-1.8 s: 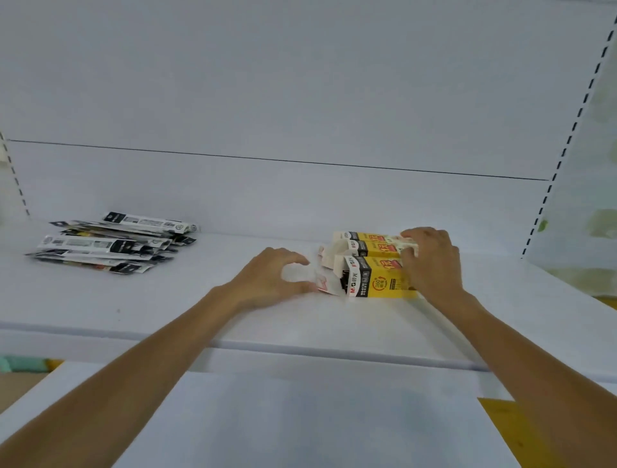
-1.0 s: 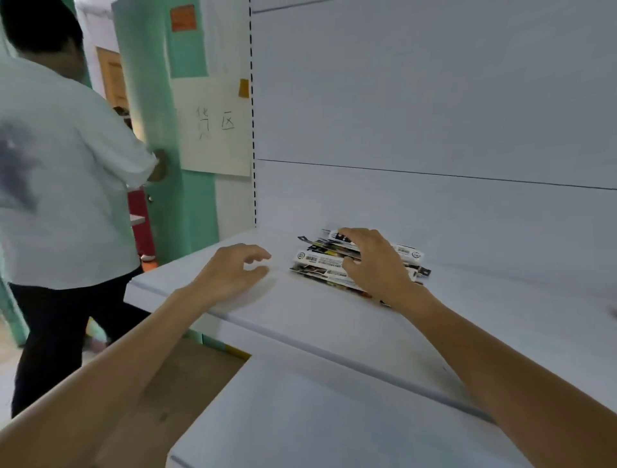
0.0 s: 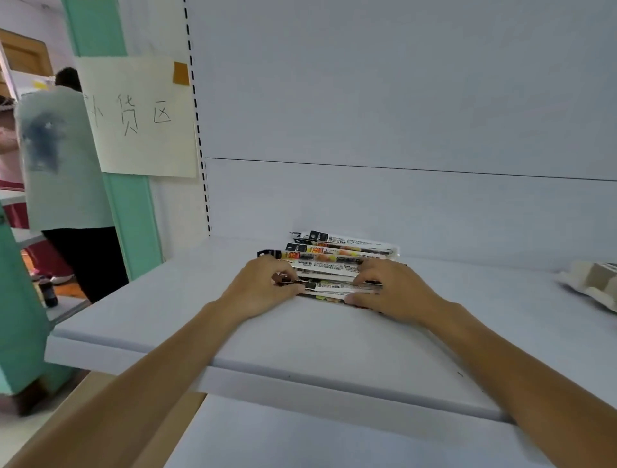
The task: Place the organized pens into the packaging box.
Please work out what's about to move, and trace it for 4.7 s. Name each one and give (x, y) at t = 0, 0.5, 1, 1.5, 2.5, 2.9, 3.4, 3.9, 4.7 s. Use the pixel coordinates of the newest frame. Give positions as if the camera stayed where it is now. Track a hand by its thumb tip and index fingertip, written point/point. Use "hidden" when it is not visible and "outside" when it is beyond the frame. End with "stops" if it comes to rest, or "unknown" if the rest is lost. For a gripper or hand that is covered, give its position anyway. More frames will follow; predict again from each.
bunch of packaged pen refills: hidden hidden (292, 267) (330, 280) (255, 256) (269, 276) (307, 283) (345, 256) (575, 308)
left hand: (305, 285)/(300, 284) (282, 273)/(291, 267) (287, 286)/(283, 266) (312, 256)/(305, 257) (245, 240)/(258, 237) (263, 250)/(272, 261) (303, 242)/(319, 261) (351, 232)/(352, 242) (573, 307)/(558, 297)
right hand: (344, 291)/(348, 283) (353, 271)/(368, 274) (371, 286)/(371, 287) (339, 269)/(334, 281) (364, 293)/(363, 298) (343, 258)/(337, 266) (331, 279)/(302, 281) (372, 282)/(377, 274) outside

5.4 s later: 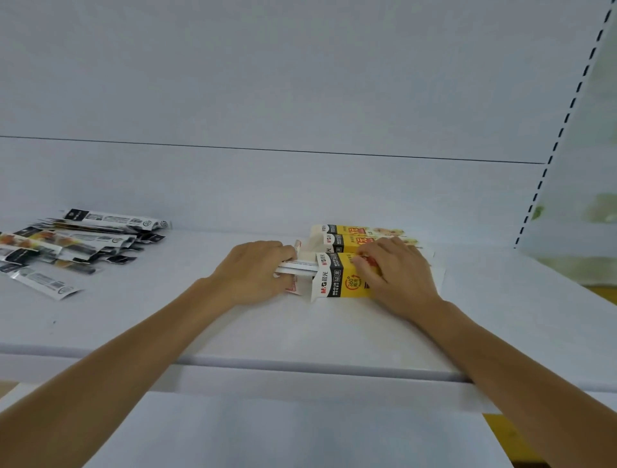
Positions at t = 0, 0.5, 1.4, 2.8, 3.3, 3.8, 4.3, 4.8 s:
left hand: (292, 270)/(294, 257) (279, 267)/(266, 268) (298, 270)/(320, 268) (302, 269)/(325, 261) (31, 264)/(45, 231) outside outside outside
right hand: (357, 255)/(358, 258) (360, 255)/(359, 256) (365, 254)/(364, 257) (369, 245)/(370, 232) (128, 162)/(130, 122) (9, 175)/(12, 139) (10, 273)/(40, 260) outside/(19, 248)

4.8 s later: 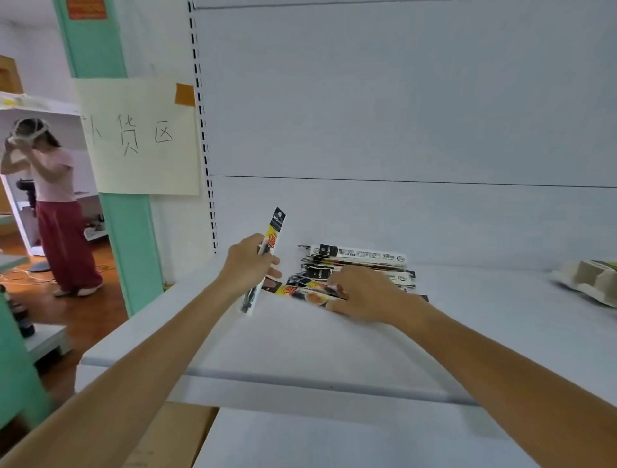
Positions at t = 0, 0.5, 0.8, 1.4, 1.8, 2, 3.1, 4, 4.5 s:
bunch of packaged pen refills: (263, 260) (273, 265) (261, 265) (294, 235) (322, 278) (330, 274) outside outside outside
left hand: (265, 253)/(275, 249) (271, 243)/(286, 256) (268, 238)/(273, 250) (306, 225)/(309, 224) (326, 288)/(318, 262) (322, 280)/(314, 273) outside outside outside
right hand: (321, 299)/(330, 287) (298, 278)/(291, 268) (335, 261)/(341, 274) (303, 278)/(314, 261) (325, 288)/(338, 275) (349, 250)/(351, 253) outside outside outside

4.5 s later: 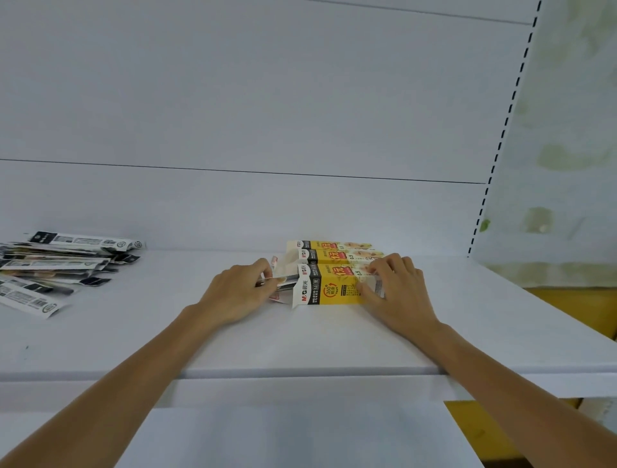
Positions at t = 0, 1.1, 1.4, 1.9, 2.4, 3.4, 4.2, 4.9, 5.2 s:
left hand: (274, 275)/(269, 280) (268, 277)/(264, 277) (286, 286)/(280, 285) (282, 279)/(276, 277) (293, 281)/(291, 283) (292, 281)/(309, 280) (260, 292)/(281, 274) outside outside
right hand: (360, 283)/(370, 276) (359, 286)/(364, 271) (359, 286)/(365, 273) (358, 287)/(364, 272) (358, 285)/(362, 270) (358, 285)/(363, 269) (354, 252)/(358, 259) outside outside

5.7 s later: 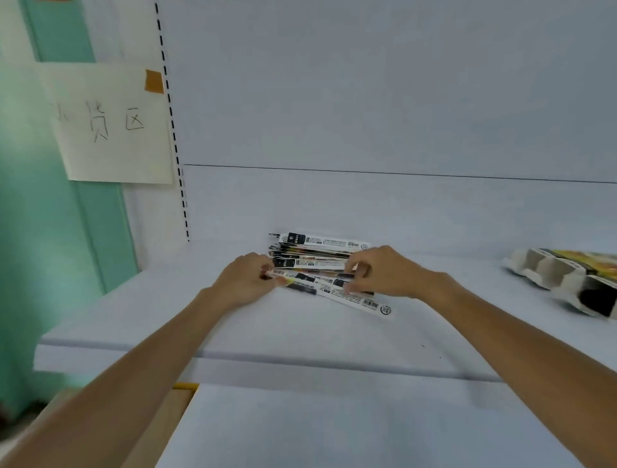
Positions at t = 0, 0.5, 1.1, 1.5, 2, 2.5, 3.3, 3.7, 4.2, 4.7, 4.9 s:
bunch of packaged pen refills: (323, 290) (300, 307) (304, 308) (305, 305) (289, 295) (297, 310) (297, 307) (306, 301) (318, 299) (319, 286) (325, 282)
left hand: (289, 280)/(274, 277) (297, 307)/(300, 287) (268, 305)/(271, 296) (272, 304)/(272, 290) (253, 291)/(249, 288) (273, 312)/(271, 299) (276, 317)/(273, 299) (274, 310)/(267, 281) (298, 300)/(297, 289) (301, 289)/(297, 279) (305, 286)/(303, 275)
right hand: (342, 289)/(345, 278) (342, 269)/(342, 266) (323, 282)/(331, 281) (336, 276)/(337, 279) (329, 253)/(328, 249) (343, 201)/(347, 207) (266, 324)/(281, 305) (293, 315)/(312, 300) (321, 291)/(328, 293) (337, 287)/(339, 282) (341, 288)/(350, 276)

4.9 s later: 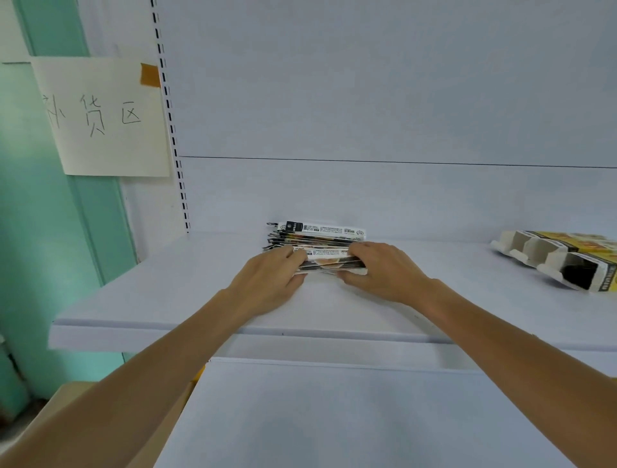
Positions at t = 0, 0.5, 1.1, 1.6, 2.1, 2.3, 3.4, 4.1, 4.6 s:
bunch of packaged pen refills: (324, 262) (414, 253) (533, 254) (543, 266) (559, 268) (570, 262) (560, 260) (564, 261) (568, 259)
left hand: (305, 266)/(303, 257) (420, 255)/(407, 237) (527, 250)/(518, 262) (529, 263)/(525, 273) (544, 265)/(545, 274) (554, 258)/(552, 268) (538, 257)/(545, 265) (578, 265)/(559, 257) (574, 260)/(580, 265)
right hand: (339, 268)/(348, 257) (453, 223)/(436, 223) outside outside outside outside outside outside outside

